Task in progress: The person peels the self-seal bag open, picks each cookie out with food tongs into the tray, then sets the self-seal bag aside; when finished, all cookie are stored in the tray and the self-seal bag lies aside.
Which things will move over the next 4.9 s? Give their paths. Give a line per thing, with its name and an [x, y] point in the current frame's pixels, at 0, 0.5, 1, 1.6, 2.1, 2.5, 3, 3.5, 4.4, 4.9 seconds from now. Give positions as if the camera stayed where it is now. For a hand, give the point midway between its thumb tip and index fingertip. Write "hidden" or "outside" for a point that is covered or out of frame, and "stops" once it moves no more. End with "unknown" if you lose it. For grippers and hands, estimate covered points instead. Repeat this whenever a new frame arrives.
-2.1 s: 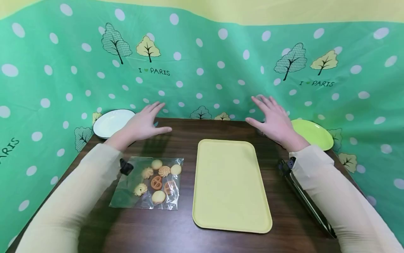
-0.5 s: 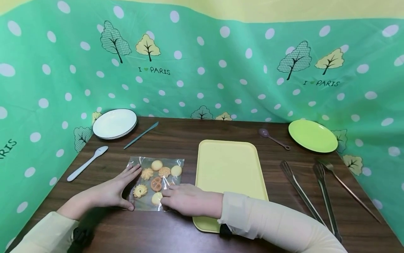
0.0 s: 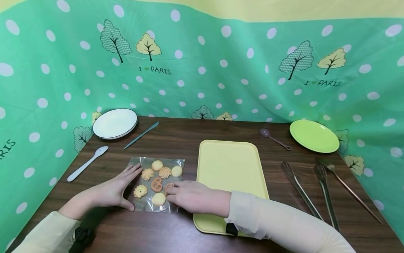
right hand: [179, 202] [184, 193] [179, 191] [186, 184] [183, 179] [188, 177] [185, 168] [196, 170] [192, 186] [191, 188]

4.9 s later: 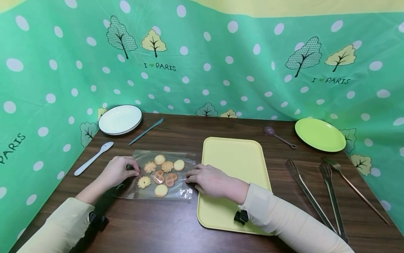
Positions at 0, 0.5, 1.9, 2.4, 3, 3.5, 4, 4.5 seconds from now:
metal food tongs: [319, 193] [319, 193] [319, 193] [319, 193] [319, 193] [320, 195] [290, 174] [233, 178]
left hand: [144, 174] [146, 173] [136, 169] stops
right hand: [196, 185] [196, 185] [196, 185] [224, 179] [359, 195] [335, 199] [303, 183] [248, 181]

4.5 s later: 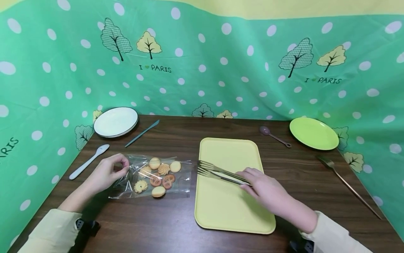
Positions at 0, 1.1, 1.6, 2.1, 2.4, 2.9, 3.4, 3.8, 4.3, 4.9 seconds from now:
metal food tongs: [230, 176] [196, 180] [195, 181] [203, 179] [214, 174] [239, 163] [242, 162] [230, 170] [206, 172] [202, 170]
brown pretzel cookie: [169, 181] [169, 181] [167, 179] [174, 173] [187, 166] [214, 152] [217, 152] stops
right hand: [244, 181] [211, 182] [209, 186] [216, 183] [230, 179] [253, 169] [254, 167] [242, 173] [220, 175] [214, 172]

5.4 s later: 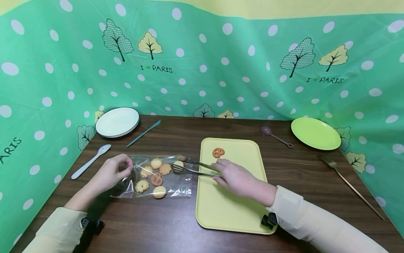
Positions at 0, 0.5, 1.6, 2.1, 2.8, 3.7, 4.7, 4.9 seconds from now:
metal food tongs: [205, 169] [226, 168] [257, 163] [242, 167] [201, 173] [189, 169] [217, 169] [231, 170]
pale round cookie: [179, 166] [197, 160] [232, 153] stops
golden swirl cookie: [165, 169] [165, 169] [165, 169] [165, 169] [165, 169] [166, 167] [191, 164] [203, 163]
right hand: [218, 173] [240, 172] [273, 170] [257, 173] [215, 175] [202, 171] [232, 172] [244, 174]

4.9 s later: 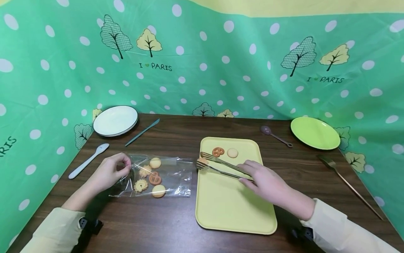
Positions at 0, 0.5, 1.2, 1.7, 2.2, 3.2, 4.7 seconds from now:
metal food tongs: [231, 170] [245, 174] [223, 171] [199, 173] [183, 175] [186, 175] [259, 176]
golden swirl cookie: [203, 162] [218, 166] stops
brown pretzel cookie: [155, 179] [155, 179] [155, 179] [155, 179] [155, 179] [163, 172] [235, 162]
right hand: [244, 174] [259, 180] [238, 175] [214, 176] [197, 177] [200, 177] [274, 182]

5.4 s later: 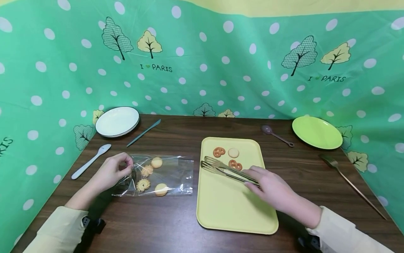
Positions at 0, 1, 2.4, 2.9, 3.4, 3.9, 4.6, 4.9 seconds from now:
metal food tongs: [234, 174] [187, 184] [202, 177] [237, 182] [247, 187] [220, 179] [182, 173] [176, 173]
pale round cookie: [161, 190] [161, 190] [173, 180] [207, 180] [217, 183] [217, 185] hidden hidden
right hand: [250, 178] [204, 183] [218, 178] [256, 186] [264, 191] [236, 183] [195, 174] [188, 174]

